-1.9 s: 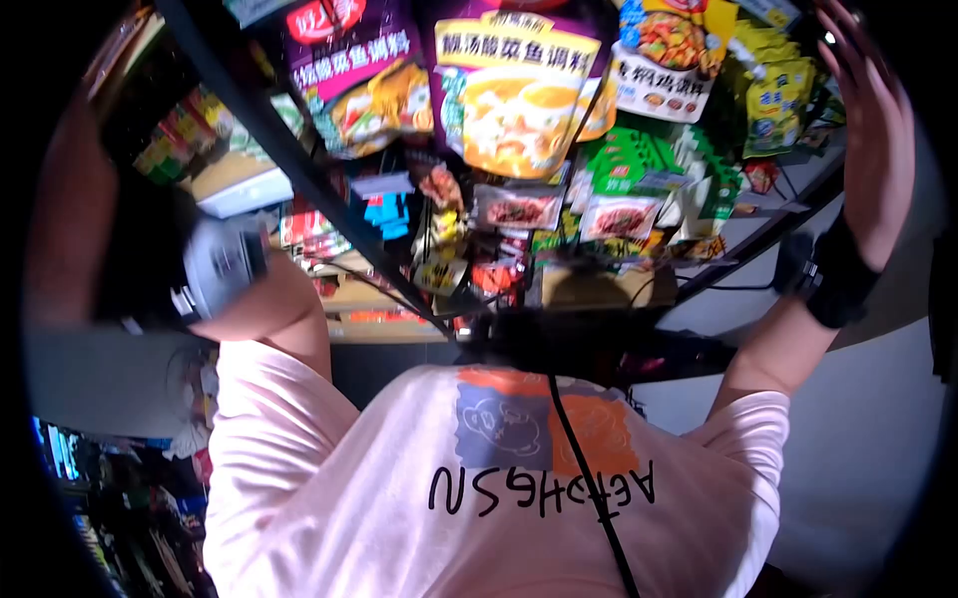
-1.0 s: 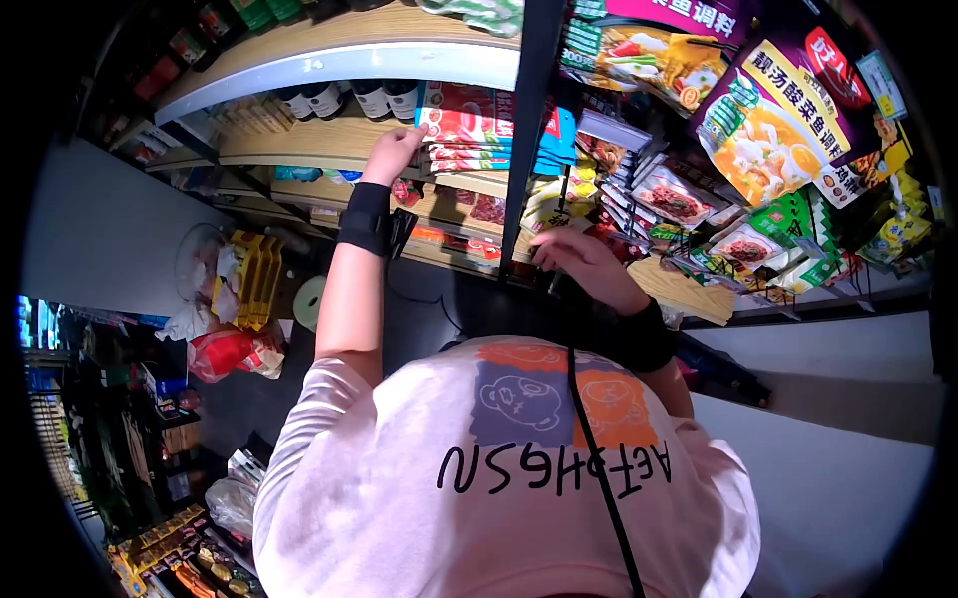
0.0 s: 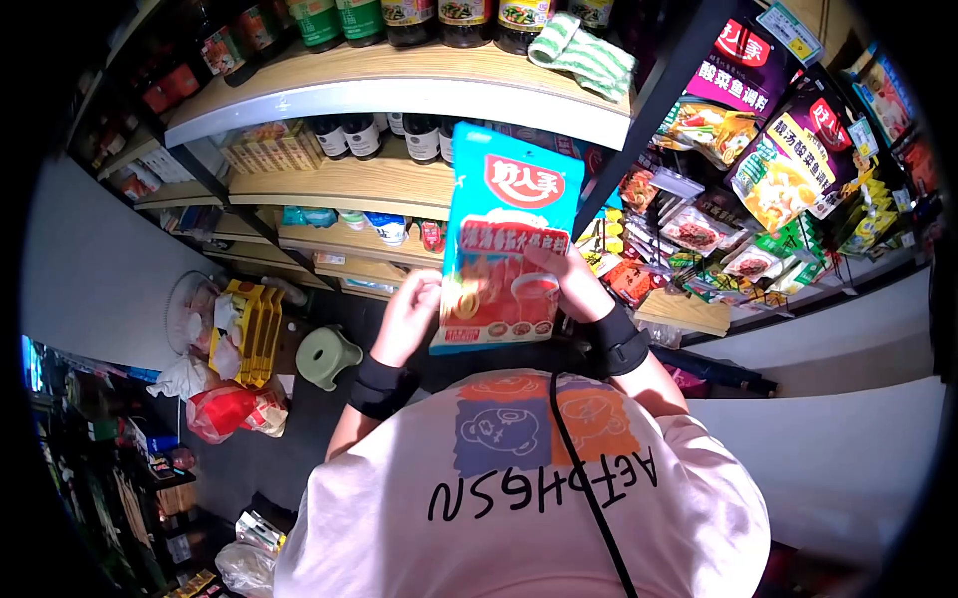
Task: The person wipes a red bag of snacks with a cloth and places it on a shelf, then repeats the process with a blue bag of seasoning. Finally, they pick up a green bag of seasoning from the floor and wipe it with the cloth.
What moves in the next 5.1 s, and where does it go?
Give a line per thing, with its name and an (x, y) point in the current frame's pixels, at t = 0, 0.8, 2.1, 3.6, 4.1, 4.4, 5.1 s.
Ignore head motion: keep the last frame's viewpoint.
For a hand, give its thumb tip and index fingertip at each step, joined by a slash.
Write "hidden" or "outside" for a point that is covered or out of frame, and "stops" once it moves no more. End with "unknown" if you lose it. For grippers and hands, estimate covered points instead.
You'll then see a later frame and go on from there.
blue and red tomato hotpot seasoning bag: (506, 242) (377, 250) (409, 231) (446, 247) (429, 229) (395, 250) (395, 273)
green and white striped cloth: (581, 57) (551, 43) (451, 248) (526, 241) (493, 263) (412, 294) (509, 273)
left hand: (437, 291)/(442, 276) (364, 304)/(379, 278) (396, 291)/(406, 279) (401, 286)/(416, 271) (407, 260)/(375, 224) (391, 280)/(424, 258) (376, 263)/(434, 250)
right hand: (530, 246)/(518, 235) (545, 34)/(557, 38) (461, 287)/(438, 250) (534, 238)/(501, 232) (492, 272)/(472, 260) (430, 335)/(396, 302) (530, 297)/(517, 270)

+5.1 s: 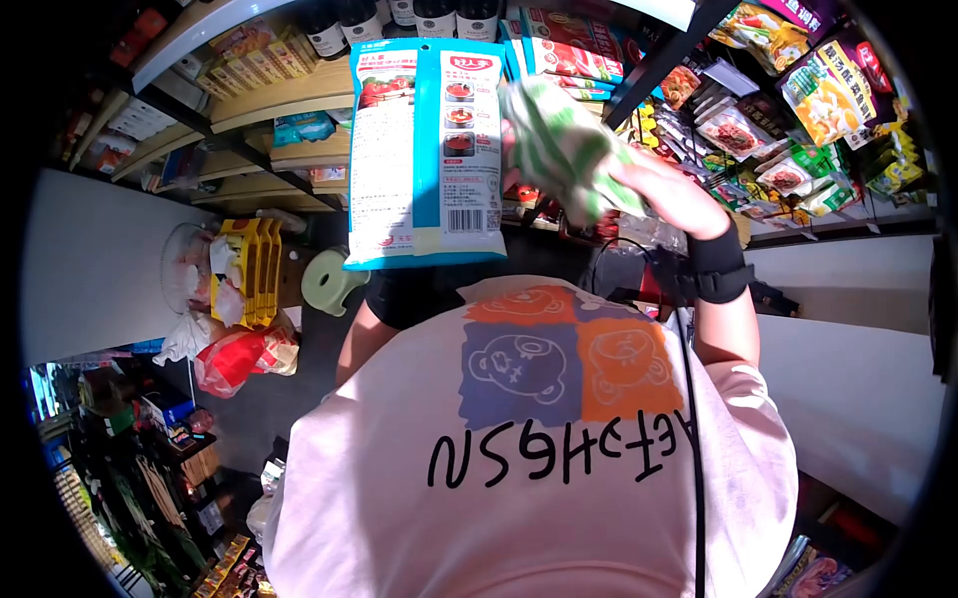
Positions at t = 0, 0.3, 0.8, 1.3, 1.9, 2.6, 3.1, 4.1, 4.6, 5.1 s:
blue and red tomato hotpot seasoning bag: (427, 154) (417, 155) (450, 32) (460, 186) (458, 142) (595, 35) hidden hidden hidden hidden
green and white striped cloth: (566, 149) (672, 221) (454, 129) (469, 111) hidden outside stops
left hand: (412, 132)/(481, 119) (393, 138)/(464, 120) (439, 144)/(495, 128) (445, 154)/(502, 136) (466, 151)/(514, 135) (644, 54)/outside unknown
right hand: (612, 167)/(586, 141) (718, 202)/(699, 196) (512, 215)/(445, 192) (542, 130)/(481, 116) unknown

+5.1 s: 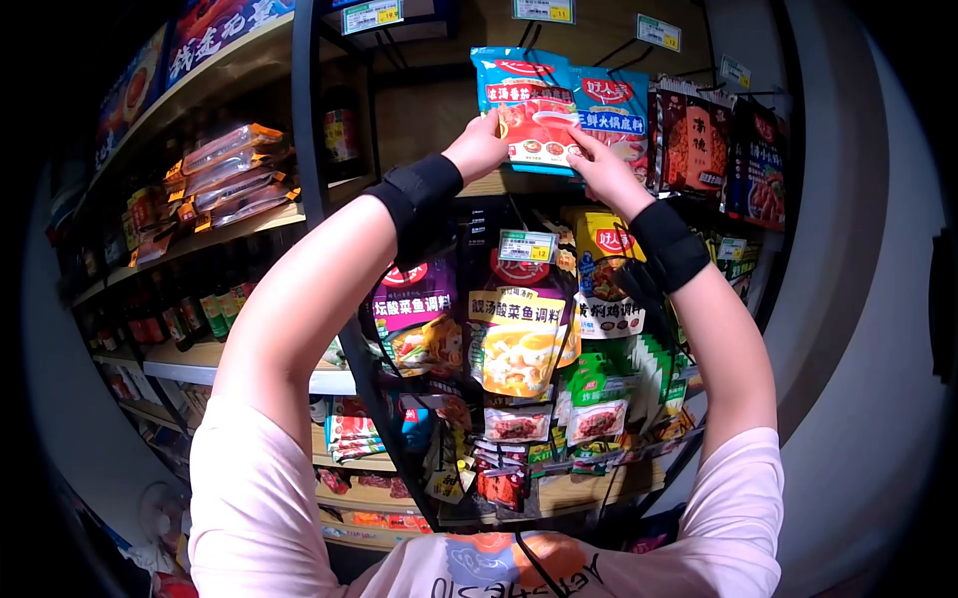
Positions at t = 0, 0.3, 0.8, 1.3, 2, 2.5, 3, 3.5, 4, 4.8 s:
blue and red tomato hotpot seasoning bag: (528, 111) (519, 109) (513, 124) (511, 143) stops
blue and red tomato hotpot seasoning bag: (352, 426) (352, 426) (352, 426) (352, 426) (352, 426) (351, 416) (333, 448) (277, 464) (258, 471) (274, 482)
green and white striped cloth: (334, 353) (334, 353) (334, 353) (334, 353) (334, 353) (334, 353) (334, 353) (334, 353) (312, 339) (257, 442)
left hand: (504, 143)/(505, 120) (494, 138)/(500, 130) (502, 152)/(494, 140) (196, 370)/(198, 306) (321, 434)/(321, 439) (332, 430)/(331, 441) (327, 495)/(328, 497) (263, 469)/(279, 465) (238, 474)/(254, 463) (265, 501)/(273, 482)
right hand: (568, 159)/(568, 131) (550, 143)/(550, 133) (546, 181)/(544, 156) (530, 261)/(518, 222) (300, 406)/(291, 396) (339, 445)/(338, 458) (342, 456)/(337, 453) (282, 459)/(283, 438) (315, 347)/(331, 340) (276, 436)/(264, 417)

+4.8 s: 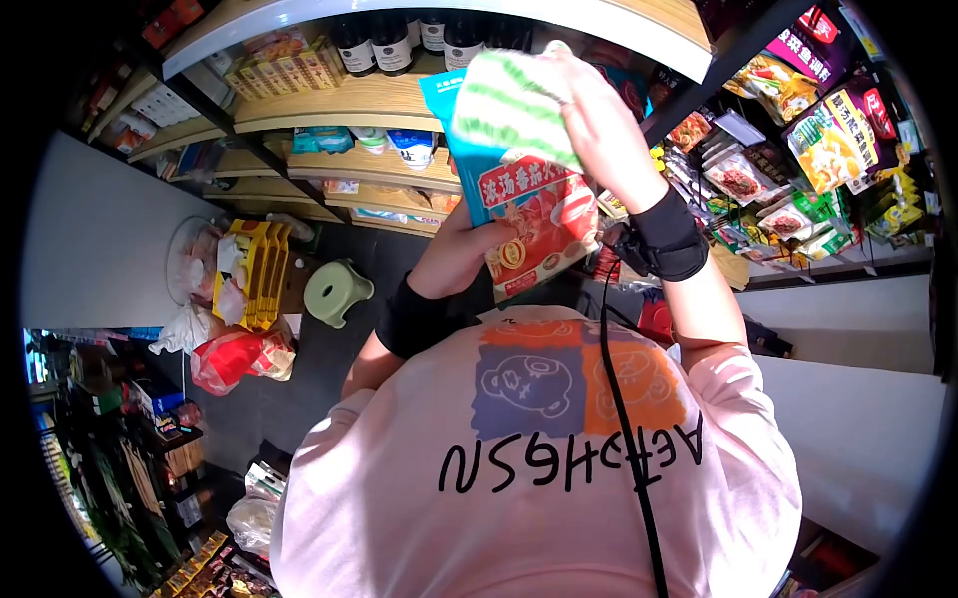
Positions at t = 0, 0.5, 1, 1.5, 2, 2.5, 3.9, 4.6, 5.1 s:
blue and red tomato hotpot seasoning bag: (524, 187) (533, 229) (432, 154) (426, 156) (454, 147) (434, 198) hidden (381, 228) (532, 101)
green and white striped cloth: (513, 108) (503, 148) (507, 180) (564, 195) (423, 235) (476, 192) (583, 256) outside (709, 4)
left hand: (512, 229)/(521, 187) (524, 245)/(531, 205) (401, 172)/(416, 149) (365, 161)/(408, 138) (446, 197)/(474, 175) (431, 195)/(479, 169) unknown
right hand: (569, 103)/(549, 62) (547, 145)/(520, 104) (556, 204)/(519, 174) (604, 181)/(572, 154) (483, 278)/(425, 266) (527, 211)/(474, 182) (633, 275)/(606, 252) (691, 22)/outside (758, 368)/(800, 249)

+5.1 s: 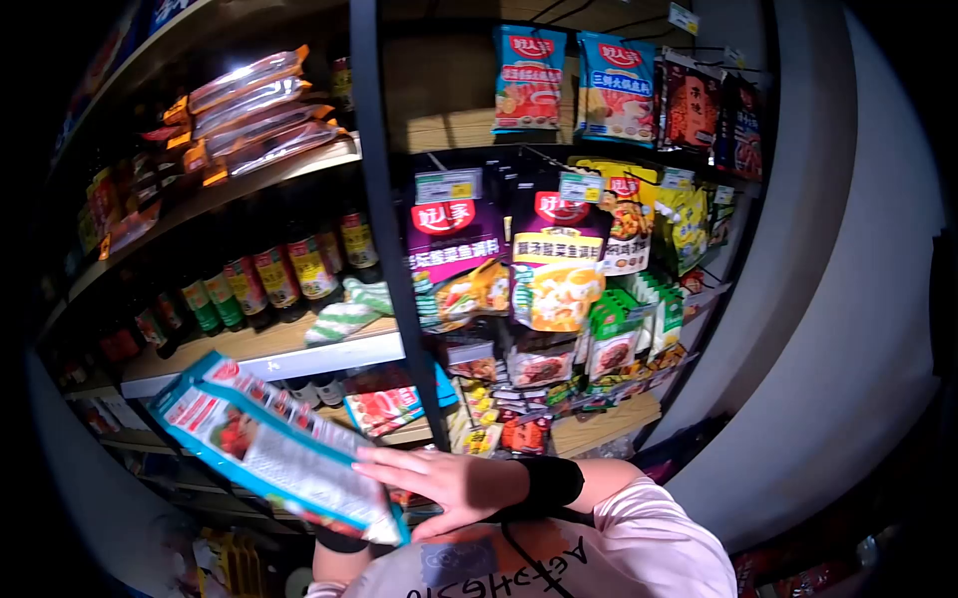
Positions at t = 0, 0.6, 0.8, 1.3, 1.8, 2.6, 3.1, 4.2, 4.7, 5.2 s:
blue and red tomato hotpot seasoning bag: (277, 446) (641, 156) (628, 93) (615, 64) (602, 77) (610, 71) (601, 67) (570, 81) (535, 79) (535, 102)
left hand: (341, 484)/(325, 429) (630, 194)/(608, 129) (621, 119)/(613, 82) (607, 80)/(598, 48) (596, 97)/(588, 64) (603, 90)/(599, 56) (596, 84)/(588, 52) (556, 86)/(545, 58) (540, 101)/(522, 96) (527, 174)/(536, 148)
right hand: (421, 533)/(366, 461) (702, 214)/(664, 193) (687, 145)/(664, 132) (660, 111)/(639, 106) (651, 127)/(628, 124) (655, 123)/(635, 116) (646, 116)/(626, 111) (610, 119)/(603, 97) (550, 115)/(553, 104) (632, 160)/(619, 122)

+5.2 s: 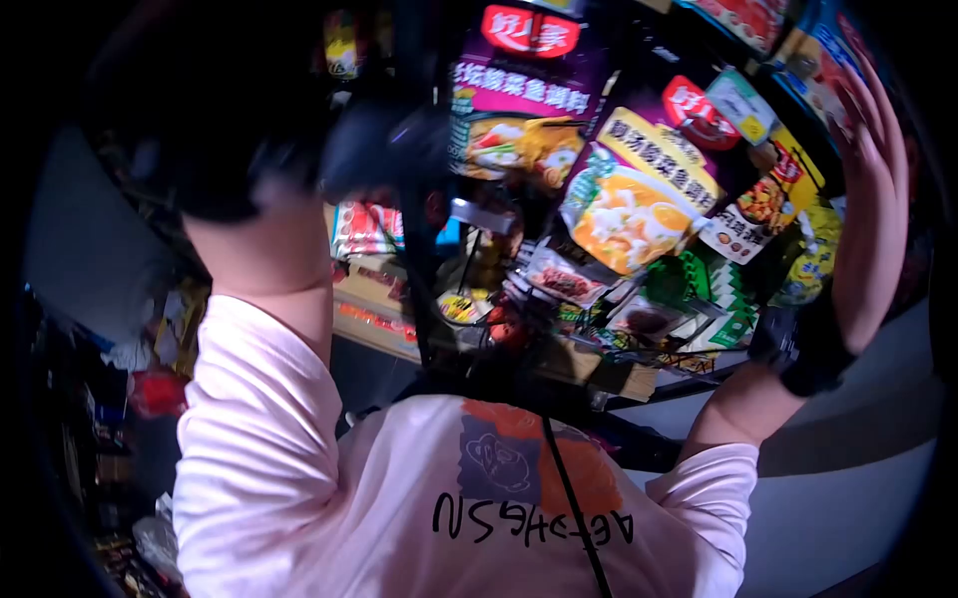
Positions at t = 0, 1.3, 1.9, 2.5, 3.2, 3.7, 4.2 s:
blue and red tomato hotpot seasoning bag: (370, 227) (300, 240) (217, 250) (227, 239) (204, 210) (246, 236) (259, 221)
green and white striped cloth: hidden (345, 106) (345, 106) (267, 114) (245, 254) (288, 279) (276, 296)
right hand: (861, 128)/(859, 67) (339, 267)/(326, 262) (210, 273)/(221, 250) (284, 106)/(290, 92) (258, 289)/(238, 240) (296, 259)/(294, 249) (280, 281)/(304, 252)

